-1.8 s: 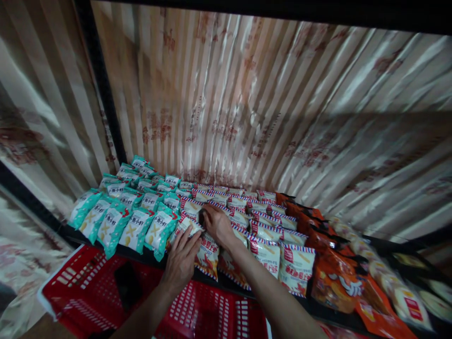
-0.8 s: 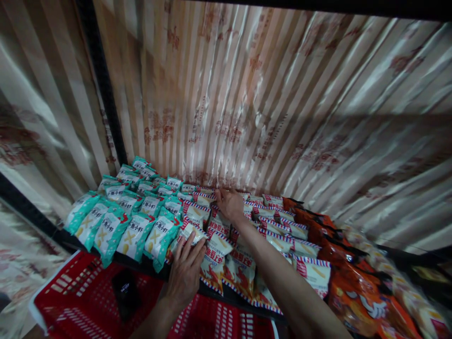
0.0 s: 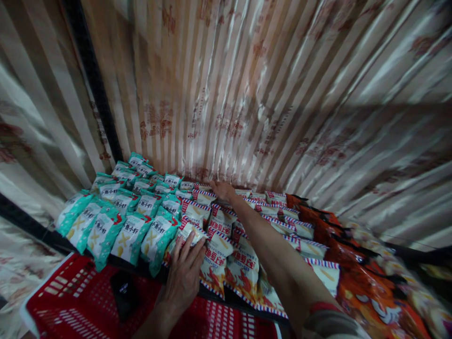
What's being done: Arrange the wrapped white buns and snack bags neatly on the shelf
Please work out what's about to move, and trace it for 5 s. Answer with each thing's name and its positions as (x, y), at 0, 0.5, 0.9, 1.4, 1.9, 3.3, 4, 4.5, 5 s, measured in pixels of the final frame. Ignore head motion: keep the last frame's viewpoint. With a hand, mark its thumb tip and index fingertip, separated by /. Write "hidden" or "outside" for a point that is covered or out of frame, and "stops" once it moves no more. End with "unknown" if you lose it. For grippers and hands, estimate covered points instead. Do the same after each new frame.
left hand: (199, 262)/(208, 250) (216, 286)/(227, 271) (218, 288)/(229, 272) (220, 289)/(226, 272) (216, 285)/(223, 269) (221, 284)/(226, 266) stops

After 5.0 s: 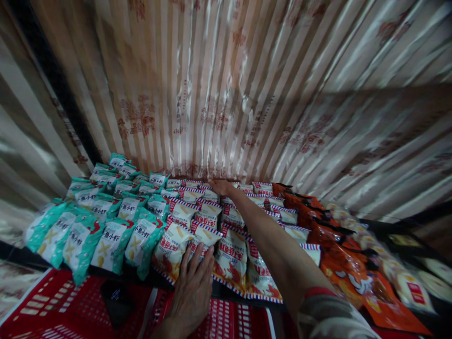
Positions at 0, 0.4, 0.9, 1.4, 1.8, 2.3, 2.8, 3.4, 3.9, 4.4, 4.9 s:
white shrimp snack bag with striped edges: (230, 259) (230, 259) (230, 259) (228, 264) (225, 260) (224, 257) (225, 255) (225, 253) (226, 250) stops
left hand: (210, 277)/(216, 259) (211, 277)/(216, 260) (216, 284)/(222, 267) (234, 317)/(243, 294) (237, 313)/(244, 287) (241, 303)/(242, 276) (249, 296)/(248, 273) (241, 294)/(244, 270) (240, 293)/(245, 270) (239, 293)/(245, 267) (242, 290)/(246, 267)

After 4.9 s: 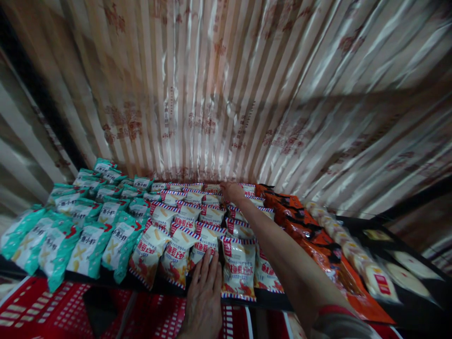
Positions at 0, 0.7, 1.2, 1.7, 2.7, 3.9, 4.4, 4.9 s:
white shrimp snack bag with striped edges: (239, 267) (239, 267) (239, 267) (239, 269) (235, 265) (229, 259) (231, 262) (231, 263)
left hand: (216, 287)/(221, 265) (222, 285)/(221, 265) (216, 286)/(222, 268) (231, 316)/(247, 289) (252, 312)/(259, 287) (247, 301)/(254, 282) stops
right hand: (222, 188)/(221, 189) (214, 195)/(215, 195) (231, 191)/(227, 190) (255, 240)/(248, 237) (240, 243)/(236, 246) (238, 242)/(238, 246) (240, 232)/(236, 234) (238, 222)/(237, 225)

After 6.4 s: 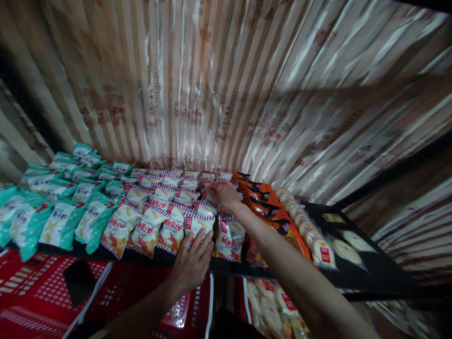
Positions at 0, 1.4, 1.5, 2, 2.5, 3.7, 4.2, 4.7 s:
right hand: (211, 191)/(209, 192) (211, 186)/(211, 187) (213, 184)/(212, 185) (211, 183)/(212, 185) (209, 180)/(210, 182) (211, 178)/(213, 178) (208, 178)/(210, 178) (206, 177)/(209, 179)

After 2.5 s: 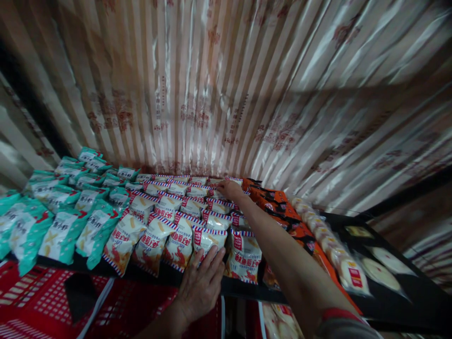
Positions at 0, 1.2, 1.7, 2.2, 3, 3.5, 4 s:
right hand: (218, 188)/(219, 189) (220, 185)/(222, 184) (216, 185)/(219, 185) (215, 184)/(217, 186) (233, 184)/(233, 183) unknown

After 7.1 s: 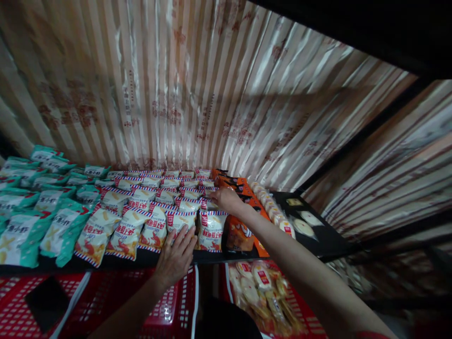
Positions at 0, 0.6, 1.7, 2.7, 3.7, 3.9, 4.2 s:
left hand: (193, 251)/(198, 238) (193, 251)/(198, 238) (186, 255)/(190, 236) outside/(221, 332) outside outside outside
right hand: (214, 201)/(211, 201) (210, 198)/(209, 200) (211, 259)/(208, 243) outside/(239, 320) outside outside outside

